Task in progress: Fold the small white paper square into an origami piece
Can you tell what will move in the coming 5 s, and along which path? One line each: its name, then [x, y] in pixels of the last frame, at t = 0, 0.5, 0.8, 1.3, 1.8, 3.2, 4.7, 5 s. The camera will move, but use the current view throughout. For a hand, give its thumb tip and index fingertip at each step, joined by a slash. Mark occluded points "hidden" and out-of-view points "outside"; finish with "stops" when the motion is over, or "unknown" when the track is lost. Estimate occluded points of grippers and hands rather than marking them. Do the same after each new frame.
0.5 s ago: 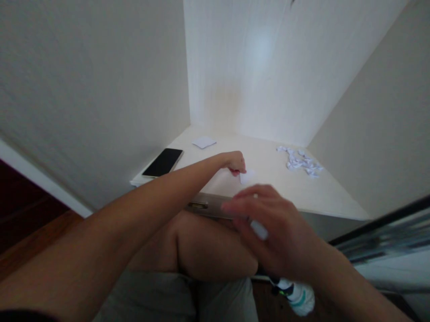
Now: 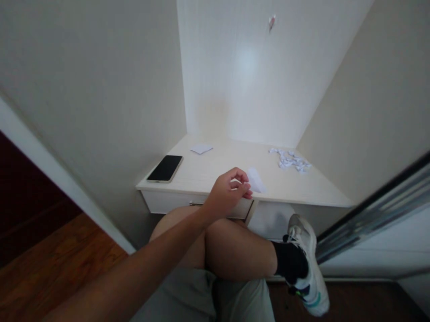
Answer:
small folded white paper: [255, 181] [297, 243] outside [234, 216] [213, 206] [214, 200] stops
left hand: [253, 185]/[246, 184] [295, 264]/[288, 221] outside/[301, 288] [235, 230]/[230, 200] [213, 211]/[204, 199] [212, 202]/[213, 196] stops

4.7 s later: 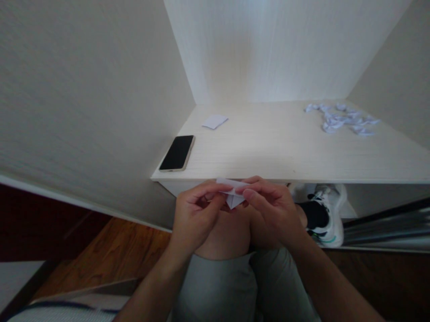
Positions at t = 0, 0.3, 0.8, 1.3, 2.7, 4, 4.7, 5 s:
small folded white paper: [233, 192] [234, 195] [238, 191] [236, 194] [252, 199] [273, 201] [226, 186] [223, 180]
left hand: [229, 193]/[234, 190] [233, 195]/[237, 190] [236, 195]/[230, 191] [236, 196]/[224, 176] [254, 195]/[218, 174] [268, 211]/[270, 209] [223, 194]/[231, 180] [222, 185]/[229, 175]
right hand: [242, 193]/[235, 194] [235, 196]/[235, 192] [237, 198]/[249, 170] [238, 195]/[243, 181] [249, 203]/[249, 198] [273, 204]/[291, 183] [232, 194]/[228, 181] [227, 188]/[229, 173]

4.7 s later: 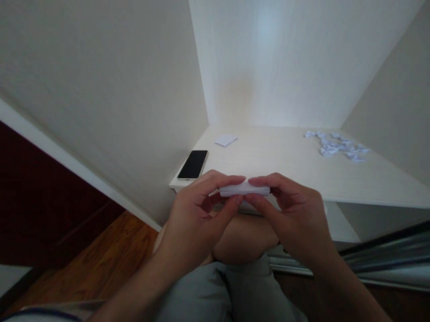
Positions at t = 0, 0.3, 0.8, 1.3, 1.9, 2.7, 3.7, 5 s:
small folded white paper: [245, 190] [243, 184] [255, 175] [281, 157] [296, 158] hidden [293, 210] [256, 227]
left hand: [242, 196]/[250, 184] [242, 188]/[248, 180] [254, 174]/[256, 173] [284, 156]/[281, 157] [295, 155]/[293, 162] unknown
right hand: [247, 197]/[246, 186] [245, 191]/[248, 179] [258, 178]/[266, 169] [280, 161]/[289, 153] [293, 159]/[304, 155] [355, 174]/[358, 169] [290, 217]/[285, 225] [253, 219]/[245, 227]

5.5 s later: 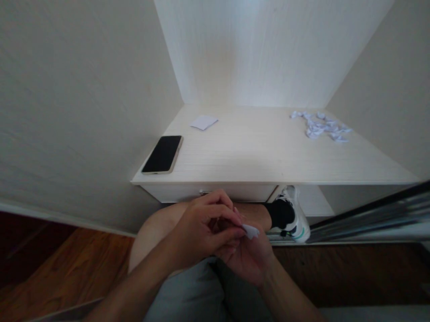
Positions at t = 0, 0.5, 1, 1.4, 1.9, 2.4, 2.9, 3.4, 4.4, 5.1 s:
small folded white paper: [250, 232] [251, 238] [231, 237] [225, 248] [227, 259] [225, 255] [233, 239] [238, 234] [244, 233] [247, 245]
left hand: [245, 233]/[244, 231] [245, 243]/[244, 242] [233, 235]/[224, 234] [230, 246]/[227, 247] [223, 257]/[224, 259] [216, 250]/[217, 253] [232, 242]/[229, 244] [238, 230]/[239, 229] [240, 226]/[240, 228] [252, 237]/[243, 236]
right hand: [233, 212]/[228, 217] [228, 224]/[221, 222] [237, 227]/[233, 223] [226, 243]/[229, 241] [227, 257]/[232, 254] [229, 276]/[228, 268] [235, 241]/[237, 246] [236, 237]/[238, 238] [238, 227]/[242, 234] [243, 244]/[247, 237]

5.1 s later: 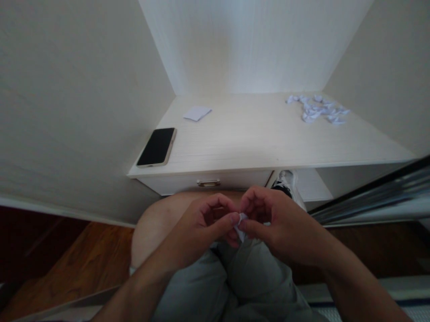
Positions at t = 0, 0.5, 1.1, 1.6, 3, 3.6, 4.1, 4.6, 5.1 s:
small folded white paper: [241, 226] [240, 228] [236, 215] [237, 211] [244, 211] [245, 206] [246, 211] [246, 213] [235, 209]
left hand: [245, 218]/[238, 219] [242, 223]/[237, 225] [234, 199]/[229, 201] [245, 217]/[236, 198] [254, 224]/[249, 197] [255, 219]/[249, 194] [254, 218]/[249, 195] [256, 227]/[252, 198] [243, 216]/[240, 199]
right hand: [237, 225]/[241, 219] [230, 227]/[243, 221] [238, 218]/[245, 212] [244, 211]/[243, 205] [248, 225]/[237, 204] [249, 217]/[245, 198] [252, 222]/[245, 200] [249, 224]/[247, 204] [239, 213]/[238, 201]

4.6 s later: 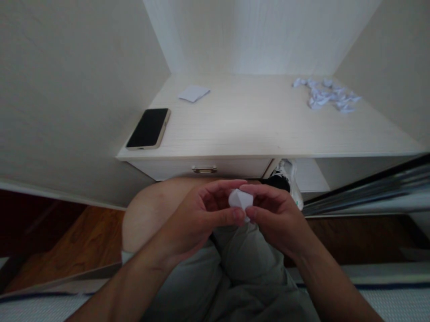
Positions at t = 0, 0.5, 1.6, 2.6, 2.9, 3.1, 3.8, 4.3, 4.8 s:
small folded white paper: [241, 201] [229, 196] [233, 192] [228, 198] [222, 192] [226, 202] [251, 215] [263, 219] [270, 210]
left hand: [251, 216]/[248, 186] [237, 204]/[235, 186] [233, 198]/[231, 182] [232, 193]/[228, 200] [228, 187]/[229, 193] [233, 193]/[233, 203] [252, 198]/[246, 218] [264, 205]/[254, 227] [267, 203]/[257, 227]
right hand: [243, 212]/[242, 192] [234, 200]/[233, 188] [235, 203]/[236, 197] [223, 209]/[231, 200] [220, 201]/[220, 215] [225, 206]/[226, 222] [260, 208]/[259, 230] [268, 210]/[267, 235] [282, 203]/[276, 232]

